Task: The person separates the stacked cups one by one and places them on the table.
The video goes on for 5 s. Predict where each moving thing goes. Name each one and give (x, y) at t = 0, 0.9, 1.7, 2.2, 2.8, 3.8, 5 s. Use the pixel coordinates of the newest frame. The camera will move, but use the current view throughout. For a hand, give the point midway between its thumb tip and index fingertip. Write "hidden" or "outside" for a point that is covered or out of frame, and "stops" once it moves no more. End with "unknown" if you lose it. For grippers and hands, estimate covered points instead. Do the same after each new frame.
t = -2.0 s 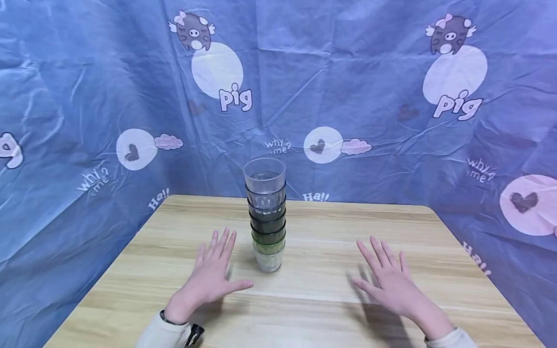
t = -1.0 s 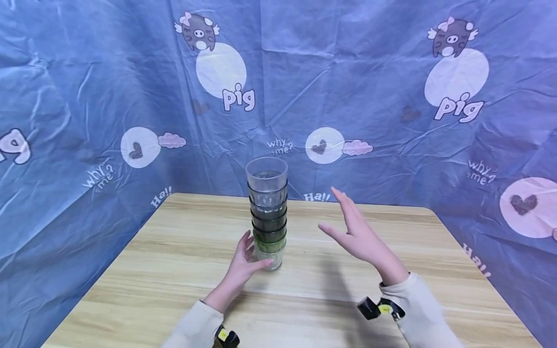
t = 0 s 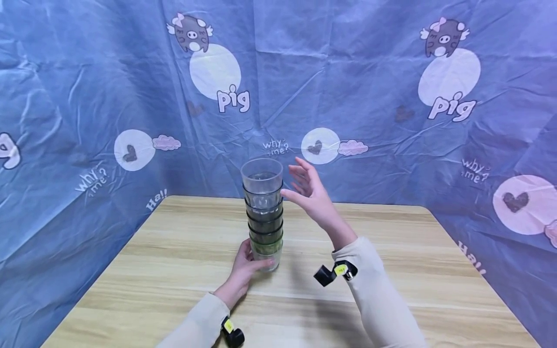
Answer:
clear plastic cup: (263, 185) (263, 184) (264, 180) (266, 169) (281, 151) (343, 152) (412, 200)
right hand: (296, 173) (275, 164) (273, 162) (276, 151) (292, 138) (355, 143) (426, 192)

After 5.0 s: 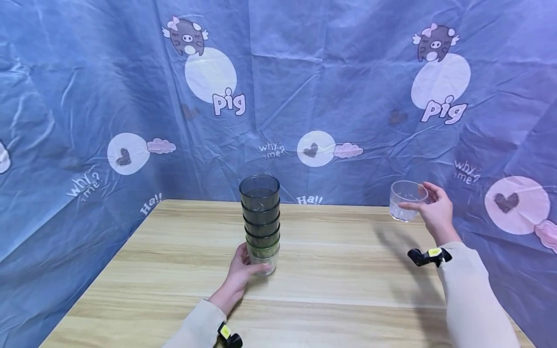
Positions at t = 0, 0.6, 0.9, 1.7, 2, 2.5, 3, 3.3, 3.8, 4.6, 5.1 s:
clear plastic cup: (406, 201) (424, 231) (428, 239) stops
right hand: (420, 193) (442, 224) (447, 232) (451, 238) (453, 236) (453, 216) (422, 191) (401, 185) (362, 179) (297, 185) (275, 184)

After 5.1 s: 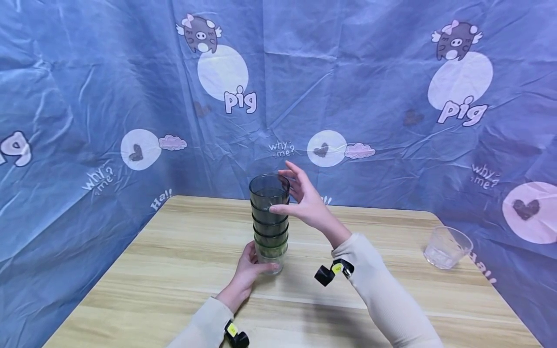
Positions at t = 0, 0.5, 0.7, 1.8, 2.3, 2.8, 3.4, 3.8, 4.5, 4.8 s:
smoky gray plastic cup: (270, 197) (269, 197) (270, 196) (280, 178) (308, 168) (333, 178) (360, 199) (375, 213) (391, 234) (397, 238)
right hand: (285, 184) (280, 184) (279, 184) (294, 167) (324, 160) (350, 172) (375, 194) (389, 208) (406, 228) (411, 232)

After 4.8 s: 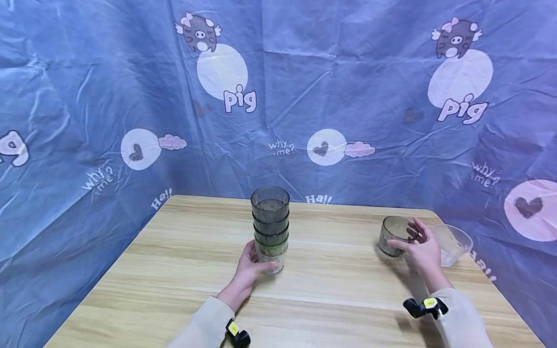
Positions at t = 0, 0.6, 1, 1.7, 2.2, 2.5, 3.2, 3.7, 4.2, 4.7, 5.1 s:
right hand: (411, 231) (415, 236) (415, 236) (418, 221) (401, 208) (375, 206) (329, 208) (300, 206) (284, 199) (278, 202) (278, 203)

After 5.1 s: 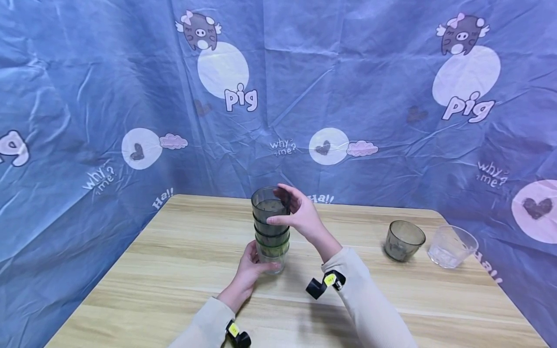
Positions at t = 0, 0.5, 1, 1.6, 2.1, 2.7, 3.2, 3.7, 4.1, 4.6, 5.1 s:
smoky gray plastic cup: (272, 207) (272, 205) (272, 200) (273, 195) (281, 189) (301, 181) (315, 185) (332, 194) (342, 204) (350, 215) (352, 225)
right hand: (278, 203) (279, 198) (280, 194) (283, 187) (291, 181) (311, 175) (328, 180) (344, 189) (353, 200) (361, 211) (363, 220)

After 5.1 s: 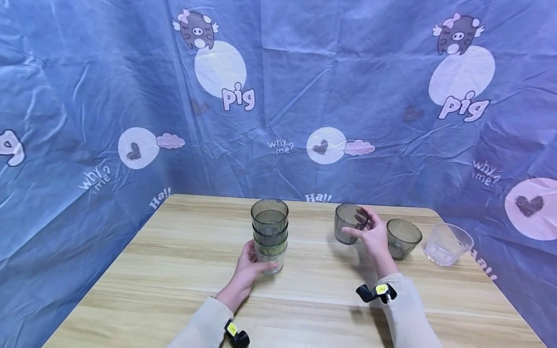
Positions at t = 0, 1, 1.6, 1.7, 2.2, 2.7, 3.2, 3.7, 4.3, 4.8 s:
smoky gray plastic cup: (350, 223) (351, 233) stops
right hand: (360, 219) (362, 230) (362, 231) (362, 231) (367, 220) (351, 209) (324, 207) (301, 207) (284, 209) (280, 214)

